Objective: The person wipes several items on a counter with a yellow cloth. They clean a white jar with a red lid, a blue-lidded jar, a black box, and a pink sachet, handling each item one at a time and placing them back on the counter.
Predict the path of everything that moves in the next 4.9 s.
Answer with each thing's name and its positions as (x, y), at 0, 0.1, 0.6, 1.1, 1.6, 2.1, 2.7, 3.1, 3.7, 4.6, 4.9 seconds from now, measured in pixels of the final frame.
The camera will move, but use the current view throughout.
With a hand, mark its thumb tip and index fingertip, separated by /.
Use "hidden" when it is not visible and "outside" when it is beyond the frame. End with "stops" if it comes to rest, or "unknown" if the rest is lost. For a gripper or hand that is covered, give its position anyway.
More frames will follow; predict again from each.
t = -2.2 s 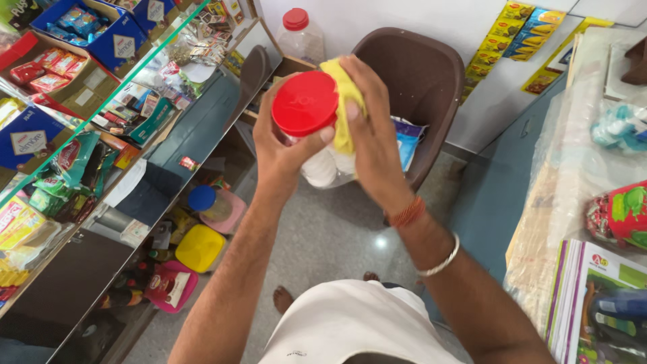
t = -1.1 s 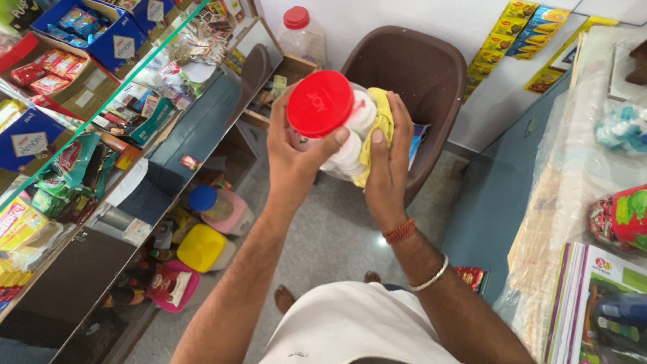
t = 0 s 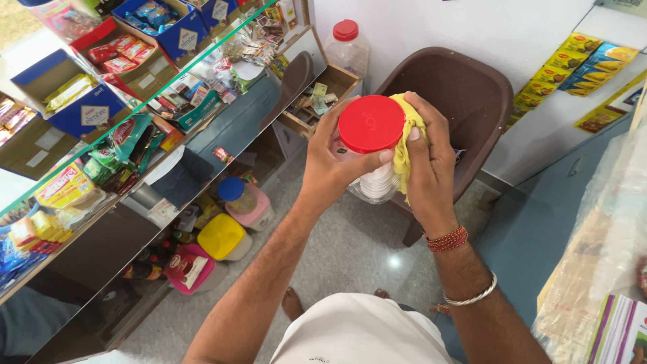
red-lidded clear jar of white tubs: (371, 145) (370, 144) (372, 145) (371, 146) (356, 127) (369, 131) (371, 144) (381, 166) (396, 202) outside outside
yellow cloth: (406, 140) (405, 139) (406, 141) (404, 142) (379, 126) (384, 141) (402, 154) (424, 138) (437, 231) outside outside
left hand: (386, 157)/(356, 100) (386, 157)/(355, 99) (386, 157)/(356, 101) (387, 156)/(355, 102) (372, 141)/(354, 96) (378, 145)/(359, 102) (387, 149)/(363, 106) (386, 173)/(375, 120) (388, 226)/(394, 151) outside outside
right hand: (415, 128)/(409, 100) (414, 128)/(408, 100) (414, 127)/(408, 100) (414, 131)/(408, 103) (362, 161)/(356, 129) (375, 174)/(369, 141) (404, 166)/(424, 133) (425, 135)/(414, 117) (461, 208)/(442, 193) outside outside

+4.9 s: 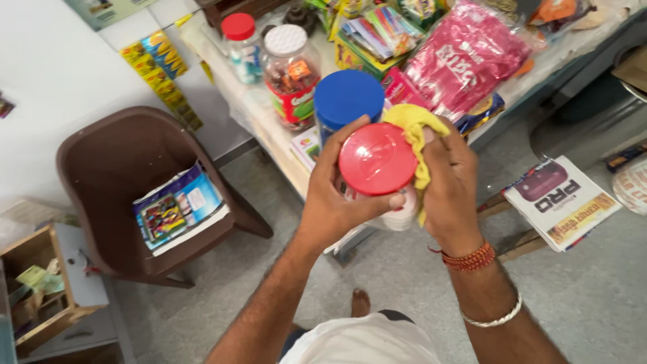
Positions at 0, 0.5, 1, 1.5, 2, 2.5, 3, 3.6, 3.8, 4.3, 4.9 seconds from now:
red-lidded clear jar of white tubs: (381, 172) (399, 58) (346, 29) (355, 26) (365, 22) (376, 39) (381, 37) (385, 38) (382, 35) (384, 35) (380, 39)
yellow cloth: (417, 131) (459, 18) (402, 1) outside outside outside outside outside (426, 3) (425, 9) (422, 17)
left hand: (400, 206)/(363, 122) (420, 79)/outside (364, 36)/outside (369, 53)/outside (391, 18)/outside (387, 40)/outside (388, 39)/outside (388, 35)/(358, 1) (389, 33)/outside (387, 30)/outside (381, 35)/outside
right hand: (430, 132)/(412, 116) (477, 15)/outside outside outside outside outside outside outside (437, 8)/outside (436, 1)/outside (433, 7)/outside

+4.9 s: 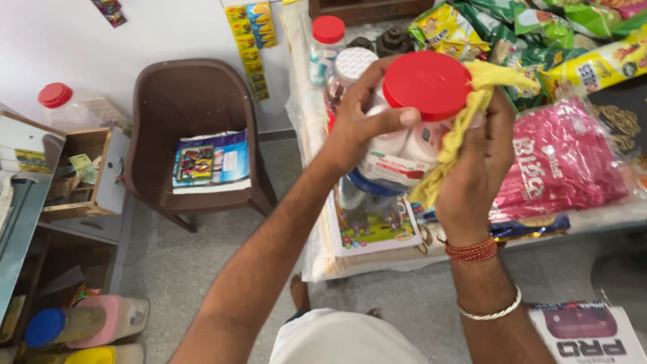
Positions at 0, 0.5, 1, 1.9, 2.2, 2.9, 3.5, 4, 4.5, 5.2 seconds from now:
red-lidded clear jar of white tubs: (414, 118) (413, 117) (401, 131) (413, 117) (409, 116) (388, 131) (413, 95) (398, 71) (418, 84) (405, 73)
yellow cloth: (467, 116) (456, 88) (419, 110) (452, 103) (446, 104) (439, 149) (437, 124) (432, 126) (474, 171) (426, 163)
left hand: (411, 119)/(412, 61) (423, 145)/(404, 58) (414, 142)/(403, 89) (422, 142)/(396, 60) (422, 142)/(396, 57) (414, 144)/(379, 51) (434, 124)/(394, 49) (408, 63)/(391, 33) (398, 77)/(398, 19) (415, 69)/(373, 10)
right hand: (479, 114)/(474, 83) (461, 77)/(445, 60) (385, 74)/(383, 70) (444, 42)/(430, 39) (461, 60)/(447, 53) (386, 64)/(382, 65) (484, 116)/(492, 67) (433, 128)/(446, 76) (436, 142)/(474, 91) (446, 134)/(496, 77)

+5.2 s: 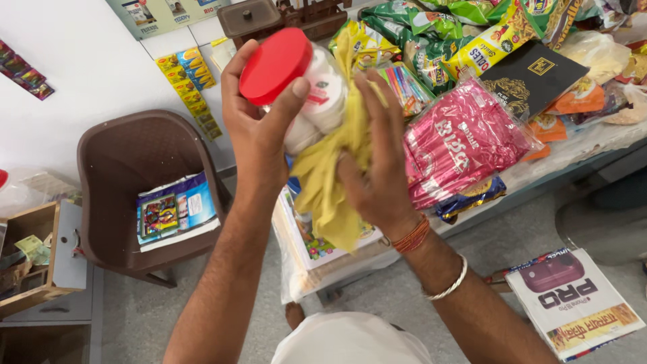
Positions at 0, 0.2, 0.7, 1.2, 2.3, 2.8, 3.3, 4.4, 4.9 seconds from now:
red-lidded clear jar of white tubs: (298, 93) (276, 99) (272, 117) (295, 127) (252, 127) (295, 99) (249, 45) (269, 101) (272, 99)
yellow cloth: (336, 167) (305, 142) (303, 160) (339, 160) (280, 150) (350, 130) (335, 149) (301, 145) (294, 143)
left hand: (301, 88)/(256, 45) (290, 104)/(252, 56) (285, 131)/(250, 70) (258, 105)/(263, 78) (252, 114)/(260, 94) (233, 84)/(250, 63) (255, 16)/(212, 0) (287, 102)/(253, 87) (280, 105)/(258, 94)
right hand: (345, 138)/(368, 81) (309, 126)/(317, 71) (287, 100)/(300, 59) (334, 147)/(351, 98) (266, 143)/(274, 86) (365, 111)/(369, 81) (328, 125)/(331, 111) (297, 147)/(306, 129) (294, 145)/(303, 126)

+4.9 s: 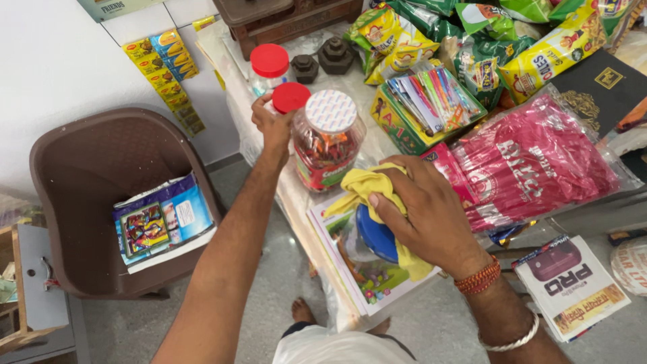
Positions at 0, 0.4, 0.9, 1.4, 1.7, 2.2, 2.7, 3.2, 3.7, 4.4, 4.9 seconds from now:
yellow cloth: (372, 194) (374, 194) (377, 197) (375, 197) (374, 196) (401, 195) (411, 212) (400, 238) (395, 184) (376, 260) (417, 238)
blue-lidded clear jar: (371, 236) (371, 236) (371, 236) (371, 236) (371, 236) (371, 236) (371, 236) (397, 213) (401, 228) (401, 202) (395, 213)
left hand: (297, 111)/(268, 97) (293, 88)/(259, 71) (340, 136)/(346, 87) (317, 145)/(361, 111) (310, 138)/(357, 117) (342, 179)/(329, 131) (401, 285)/(350, 178) (406, 268)/(363, 200) (417, 267)/(369, 191) (389, 255)/(374, 207) (410, 249)/(365, 183)
right hand: (374, 199)/(380, 172) (376, 198)/(383, 171) (377, 197)/(383, 172) (377, 198)/(383, 175) (373, 196)/(381, 173) (394, 192)/(401, 168) (424, 238)/(419, 200) (424, 269)/(407, 238) (410, 191)/(399, 174) (363, 235)/(348, 218) (445, 206)/(436, 175)

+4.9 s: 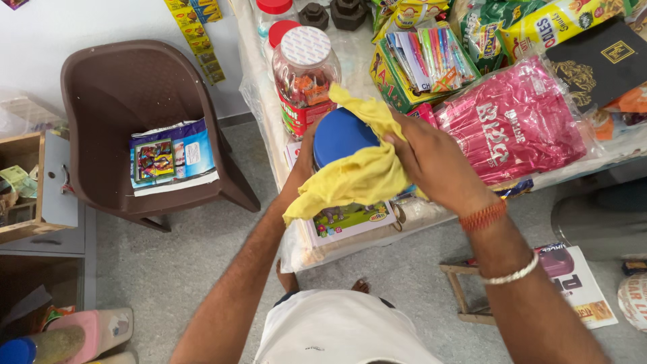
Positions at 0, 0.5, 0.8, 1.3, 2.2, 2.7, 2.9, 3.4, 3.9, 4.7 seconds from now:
yellow cloth: (359, 170) (370, 152) (315, 143) (381, 154) (322, 155) (341, 180) (324, 150) (294, 155) (342, 167) (315, 158)
blue-lidded clear jar: (346, 147) (346, 153) (358, 143) (349, 150) (291, 146) (291, 163) (291, 151) (289, 175) (304, 166) (296, 178)
left hand: (356, 185)/(327, 117) (352, 201)/(320, 124) (342, 193)/(335, 152) (357, 199)/(325, 119) (299, 175)/(247, 116) (270, 152)/(237, 122) (299, 162)/(251, 115) (281, 208)/(261, 128) (312, 186)/(265, 116) (317, 203)/(281, 128)
right hand: (388, 141)/(386, 111) (382, 188)/(365, 165) (315, 186)/(302, 160) (397, 122)/(389, 119) (308, 160)/(313, 124) (350, 155)/(341, 139) (321, 155)/(328, 122) (292, 144)/(291, 124) (343, 147)/(344, 142) (318, 143)/(309, 135)

